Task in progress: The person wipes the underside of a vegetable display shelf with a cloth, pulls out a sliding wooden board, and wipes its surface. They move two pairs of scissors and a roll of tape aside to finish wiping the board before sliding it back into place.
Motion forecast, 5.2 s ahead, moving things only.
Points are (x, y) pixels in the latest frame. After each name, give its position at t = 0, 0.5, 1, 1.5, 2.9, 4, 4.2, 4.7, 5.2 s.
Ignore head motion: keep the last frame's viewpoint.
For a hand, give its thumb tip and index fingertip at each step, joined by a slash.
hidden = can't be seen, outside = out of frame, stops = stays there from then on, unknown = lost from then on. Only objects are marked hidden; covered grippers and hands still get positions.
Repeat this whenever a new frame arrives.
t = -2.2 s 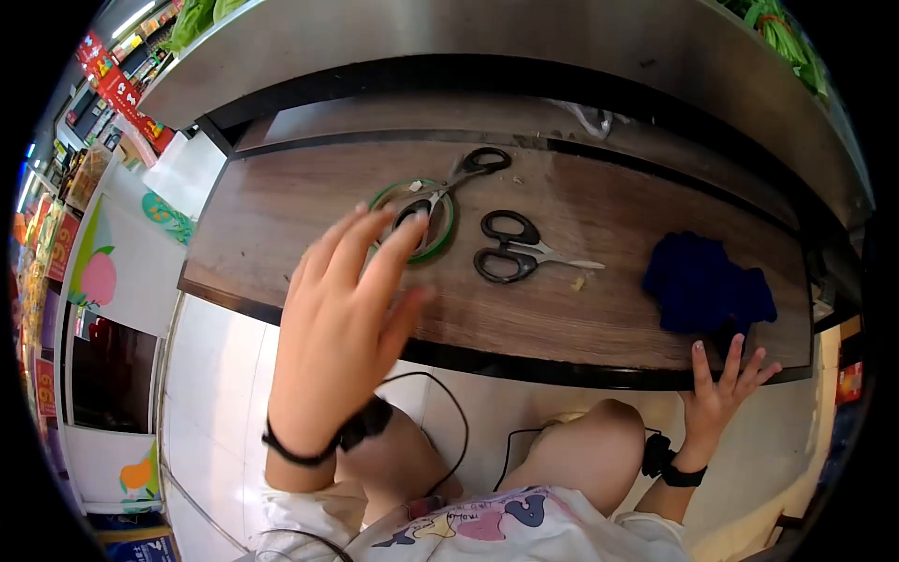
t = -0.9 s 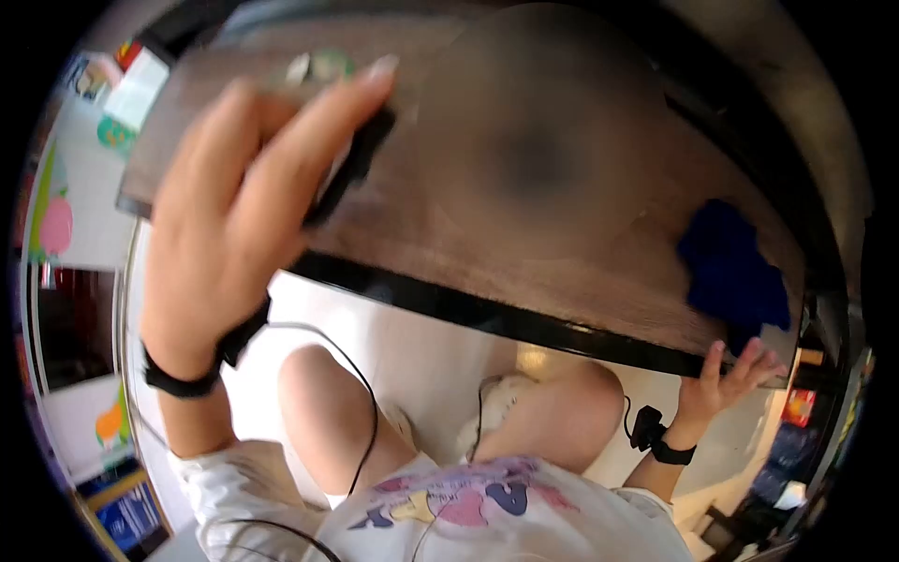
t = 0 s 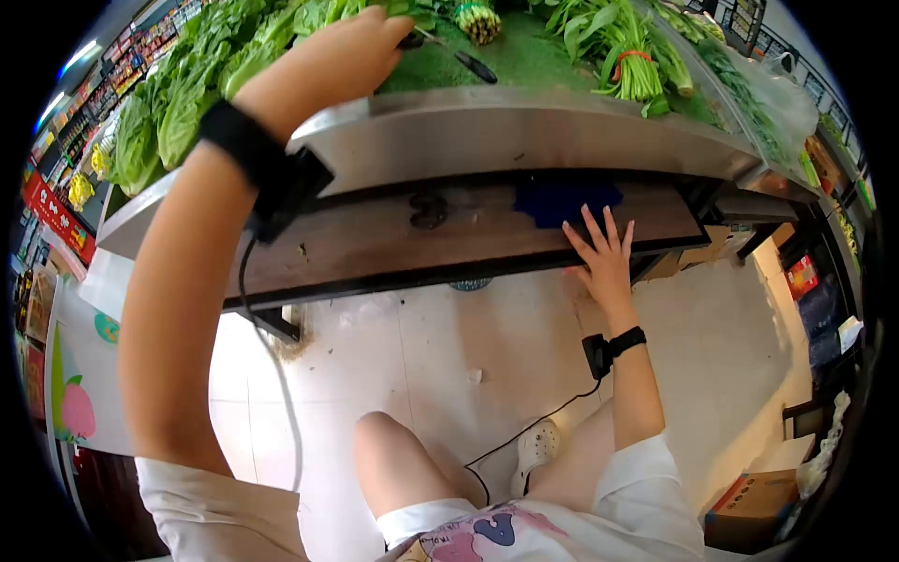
black-handled scissors: (442, 48) (424, 70) stops
green tape roll: (374, 148) (392, 76) stops
black-handled scissors: (440, 212) (440, 212) (452, 215) (448, 230) (435, 313) (176, 124) (275, 62) (287, 101) (287, 101)
dark blue cloth: (566, 201) (566, 201) (566, 201) (566, 201) (566, 201) (566, 201) (566, 201) (566, 201) (587, 270)
left hand: (389, 48)/(405, 27) (437, 174)/(437, 164) (436, 233)/(431, 207) (440, 253)/(419, 220) (418, 336)/(403, 304) (133, 192)/(117, 125) (250, 83)/(225, 63) (238, 111)/(229, 101) (294, 413)/(324, 407)
right hand: (570, 269)/(566, 224) (574, 273)/(577, 240) (584, 272)/(581, 251) (588, 277)/(580, 258) (611, 331)/(596, 298) (607, 334)/(588, 304) (607, 334)/(589, 305) (590, 340)/(593, 314) (611, 284)/(598, 243)

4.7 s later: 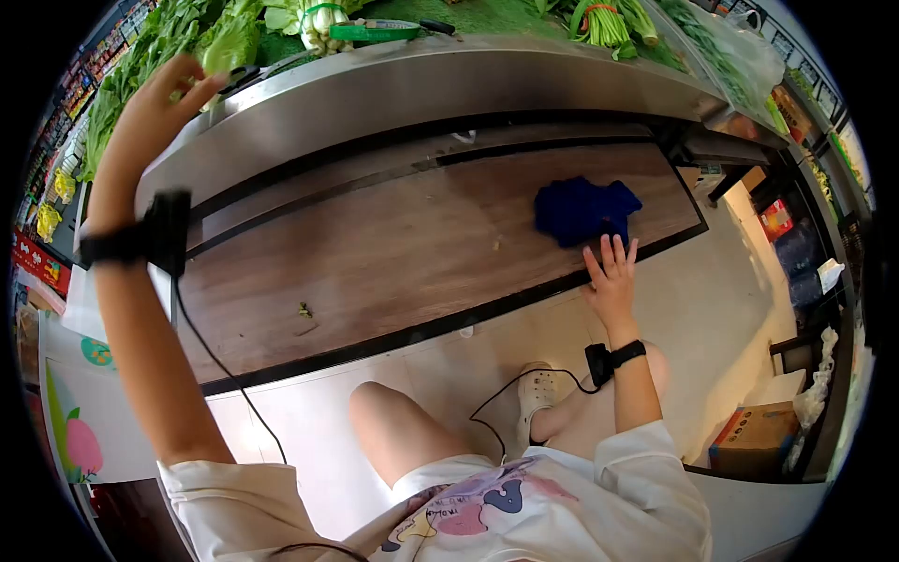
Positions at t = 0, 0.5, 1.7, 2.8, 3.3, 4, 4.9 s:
dark blue cloth: (584, 211) (572, 211) (569, 211) (519, 162) (293, 322) (296, 288) (366, 183)
black-framed sliding wooden board: (435, 246) (435, 246) (411, 290) (387, 292) (407, 280) (394, 289) (361, 302)
left hand: (215, 82)/(202, 76) (301, 390)/(329, 380) (312, 416)/(322, 401) (305, 407)/(320, 374) (303, 401)/(317, 369) (306, 395)/(315, 366) (323, 388)/(314, 370)
right hand: (580, 278)/(583, 251) (596, 222)/(580, 183) (595, 231)/(588, 197) (540, 177)/(531, 148) (304, 319)/(268, 320) (301, 300)/(289, 278) (384, 186)/(382, 178)

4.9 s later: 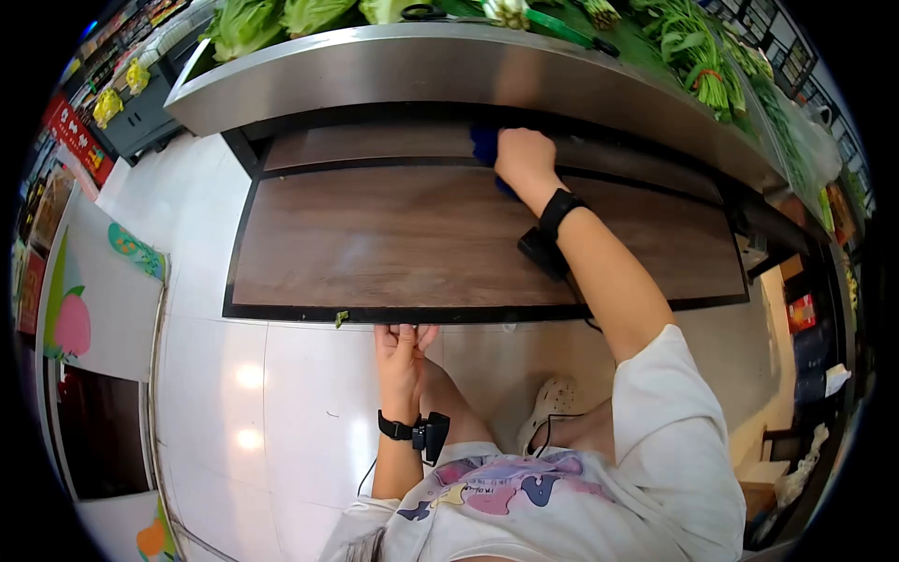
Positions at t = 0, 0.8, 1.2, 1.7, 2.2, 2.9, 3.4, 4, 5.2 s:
dark blue cloth: (492, 150) (484, 165) (295, 293) (475, 181) (311, 264) (536, 206) (521, 235) (551, 215) (588, 149)
black-framed sliding wooden board: (485, 242) (449, 234) (451, 234) (433, 238) (465, 237) (507, 245) (505, 245) (503, 251) (525, 254)
right hand: (511, 158)/(509, 151) (507, 163)/(498, 144) (291, 327)/(274, 308) (504, 202)/(491, 169) (345, 257)/(316, 242) (571, 206)/(538, 175) (555, 211)/(562, 188) (581, 212)/(579, 202) outside

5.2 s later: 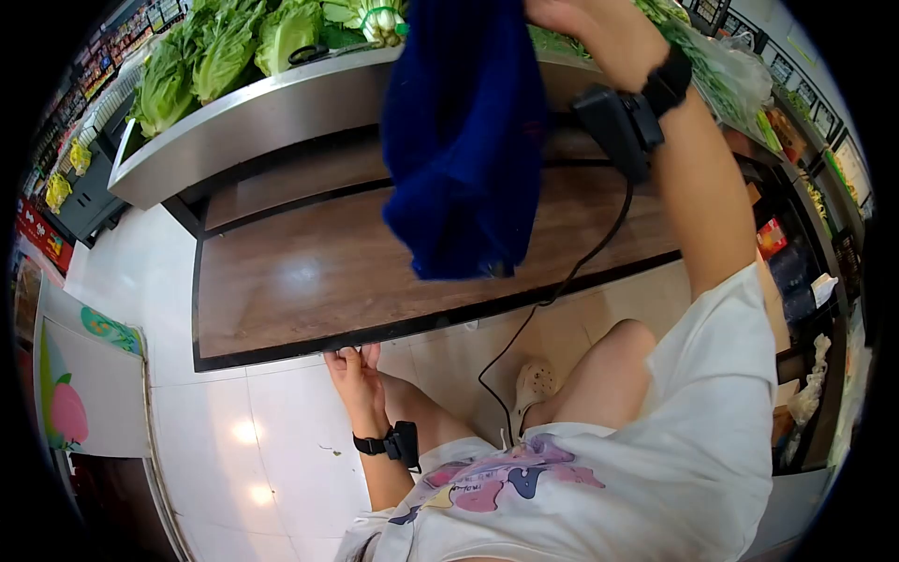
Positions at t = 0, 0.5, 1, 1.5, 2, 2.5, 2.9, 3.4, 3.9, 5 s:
dark blue cloth: (465, 140) (453, 115) (458, 233) (444, 226) (454, 180) (533, 140) (519, 170) (482, 222) (440, 231) (421, 175)
black-framed sliding wooden board: (449, 253) (449, 247) (447, 249) (445, 250) (446, 251) (449, 249) (455, 248) (453, 251) (445, 249) (483, 232)
right hand: outside (453, 100)/(436, 104) (498, 258)/(468, 224) (462, 242)/(448, 196) (475, 145)/(460, 151) (567, 121)/(549, 109) (524, 146)/(513, 148) (489, 204)/(491, 167) (422, 280)/(414, 222) (406, 200)/(405, 173)

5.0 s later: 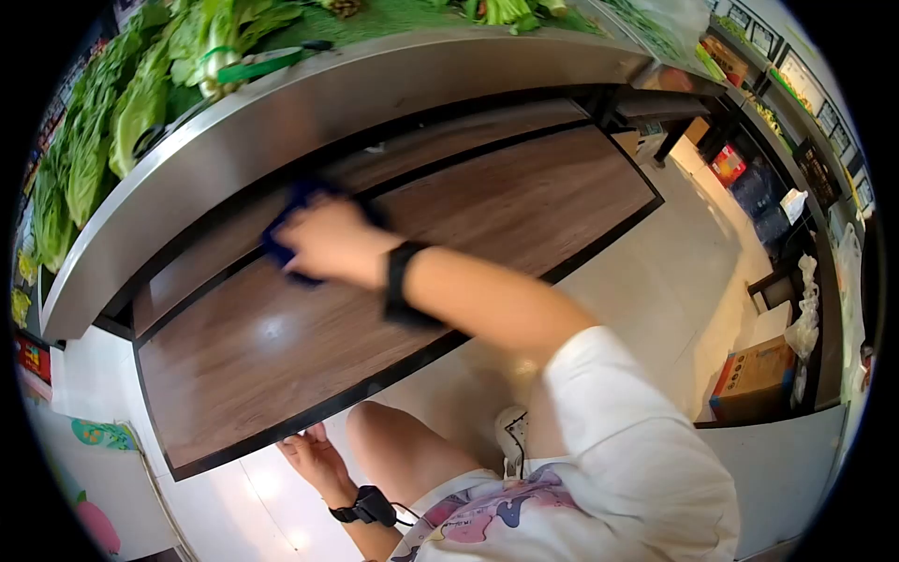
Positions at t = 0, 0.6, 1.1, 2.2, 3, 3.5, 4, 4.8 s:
dark blue cloth: (309, 228) (502, 139) (648, 155) (429, 193) (333, 281) (462, 280) (499, 364) (297, 300)
black-framed sliding wooden board: (400, 267) (434, 250) (432, 255) (391, 278) (377, 283) (365, 282) (366, 277) (315, 310)
left hand: (287, 438)/(280, 420) (281, 443)/(283, 413) (276, 443)/(278, 412) (281, 435)/(281, 417) (279, 429)/(275, 410) (275, 422)/(271, 404) stops
right hand: (298, 266)/(291, 233) (499, 154)/(490, 129) (644, 137)/(649, 135) (428, 185)/(415, 164) (347, 297)/(333, 270) (473, 253)/(450, 237) (524, 333)/(495, 309) (293, 328)/(277, 291)

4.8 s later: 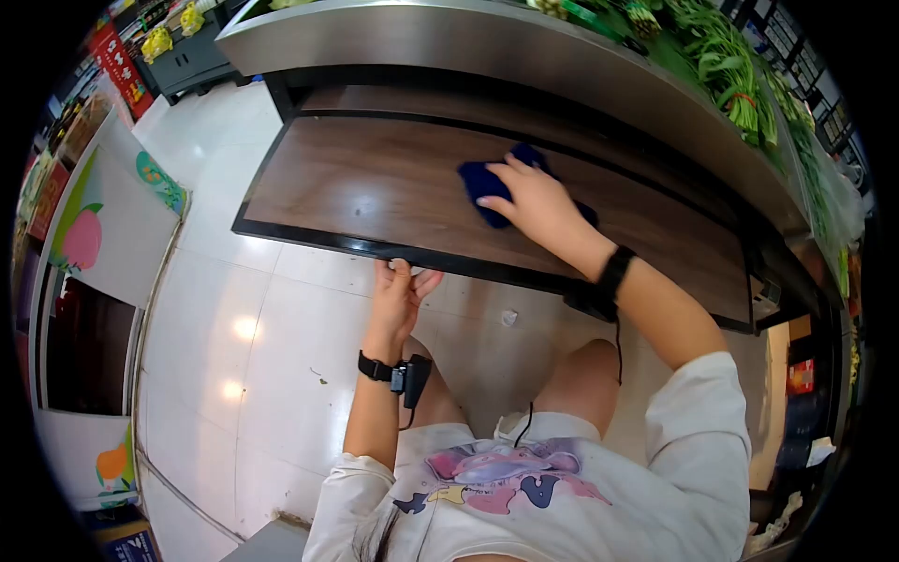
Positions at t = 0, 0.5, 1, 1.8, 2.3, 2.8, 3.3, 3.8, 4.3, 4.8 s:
dark blue cloth: (503, 185) (407, 137) (399, 129) (245, 192) (272, 142) (314, 118) (324, 134) (291, 199) (396, 126) (494, 165)
black-framed sliding wooden board: (506, 204) (465, 191) (432, 185) (432, 166) (433, 173) (430, 172) (437, 179) (450, 179) (458, 183) (537, 216)
right hand: (486, 200)/(492, 167) (422, 156)/(399, 133) (409, 143)/(389, 120) (254, 209)/(236, 196) (276, 164)/(264, 153) (318, 127)/(312, 112) (344, 147)/(326, 133) (314, 218)/(284, 206) (405, 138)/(394, 116) (494, 189)/(482, 162)

